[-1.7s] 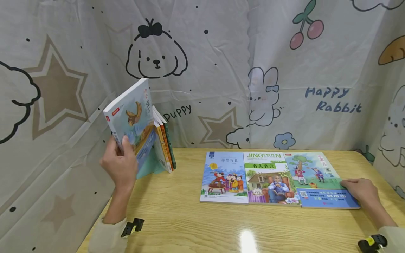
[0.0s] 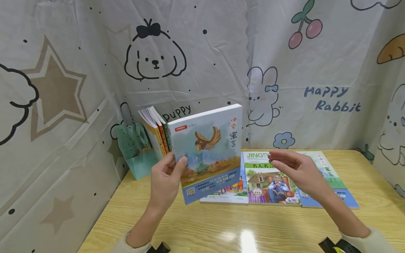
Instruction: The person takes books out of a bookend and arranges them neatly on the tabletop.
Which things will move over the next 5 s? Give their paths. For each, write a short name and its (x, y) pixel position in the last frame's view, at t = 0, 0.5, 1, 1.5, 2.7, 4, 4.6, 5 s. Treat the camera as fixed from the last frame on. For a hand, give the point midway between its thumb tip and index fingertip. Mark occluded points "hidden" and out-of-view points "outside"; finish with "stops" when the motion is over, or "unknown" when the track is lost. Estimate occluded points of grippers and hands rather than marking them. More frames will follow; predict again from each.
light blue book with bird cover: (208, 153) (227, 164) (231, 174) (231, 189) (229, 220) (225, 231) stops
left hand: (182, 154) (200, 163) (203, 163) (191, 153) (182, 150) (182, 151) (159, 141) (154, 136)
right hand: (264, 157) (251, 160) (253, 170) (249, 180) (243, 209) (246, 235) stops

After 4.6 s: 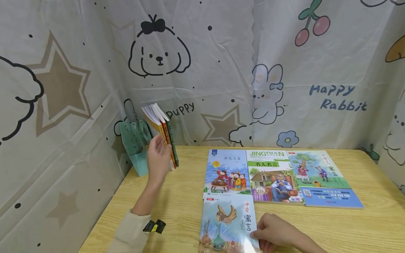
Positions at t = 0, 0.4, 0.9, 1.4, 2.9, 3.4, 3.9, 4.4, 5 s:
red and white Gulliver's Travels book: (158, 129) (158, 129) (161, 130) (163, 131) (149, 143) (149, 142) (155, 143) hidden (225, 180)
left hand: (163, 139) (157, 133) (158, 132) (160, 132) (141, 138) (133, 132) (135, 129) (159, 134) (191, 147)
right hand: (248, 235) (249, 236) (251, 227) (252, 217) (257, 210) (260, 201) (259, 192) (256, 178) (246, 171)

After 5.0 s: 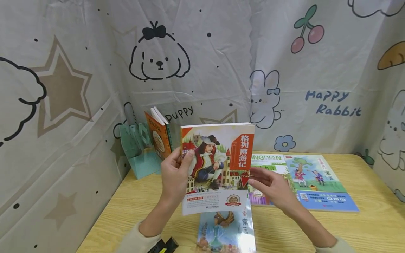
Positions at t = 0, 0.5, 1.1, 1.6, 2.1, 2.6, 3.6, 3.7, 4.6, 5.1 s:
red and white Gulliver's Travels book: (216, 168) (225, 173) (235, 178) (248, 187) (266, 196) (279, 205) (289, 223) (289, 224) (286, 229) (285, 228)
left hand: (189, 149) (198, 152) (204, 154) (197, 152) (183, 147) (176, 146) (175, 142) (174, 141) (162, 132) (165, 136)
right hand: (243, 173) (244, 173) (255, 178) (266, 186) (281, 192) (294, 201) (305, 227) (305, 228) (308, 240) (304, 239)

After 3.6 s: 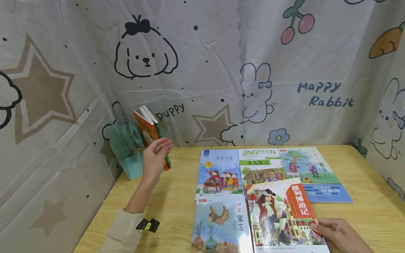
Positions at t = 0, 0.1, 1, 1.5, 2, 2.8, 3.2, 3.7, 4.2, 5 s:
orange picture-writing book: (148, 133) (148, 133) (148, 131) (154, 138) (148, 143) (144, 148) (141, 146) (154, 147) (182, 157) (222, 185)
left hand: (165, 141) (165, 141) (152, 132) (155, 136) (147, 145) (132, 140) (129, 138) (136, 136) (159, 139) (193, 153)
right hand: (300, 222) (299, 223) (302, 234) (299, 233) (300, 234) (304, 211) (308, 197) (305, 187) (291, 181) (253, 175)

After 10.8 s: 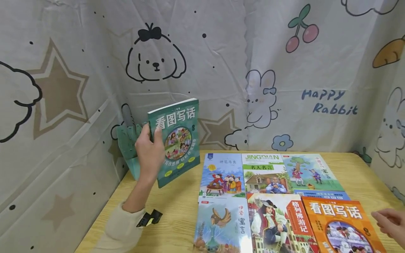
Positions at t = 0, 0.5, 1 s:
green picture-writing book: (177, 142) (217, 158) hidden
left hand: (157, 133) (193, 143) unknown

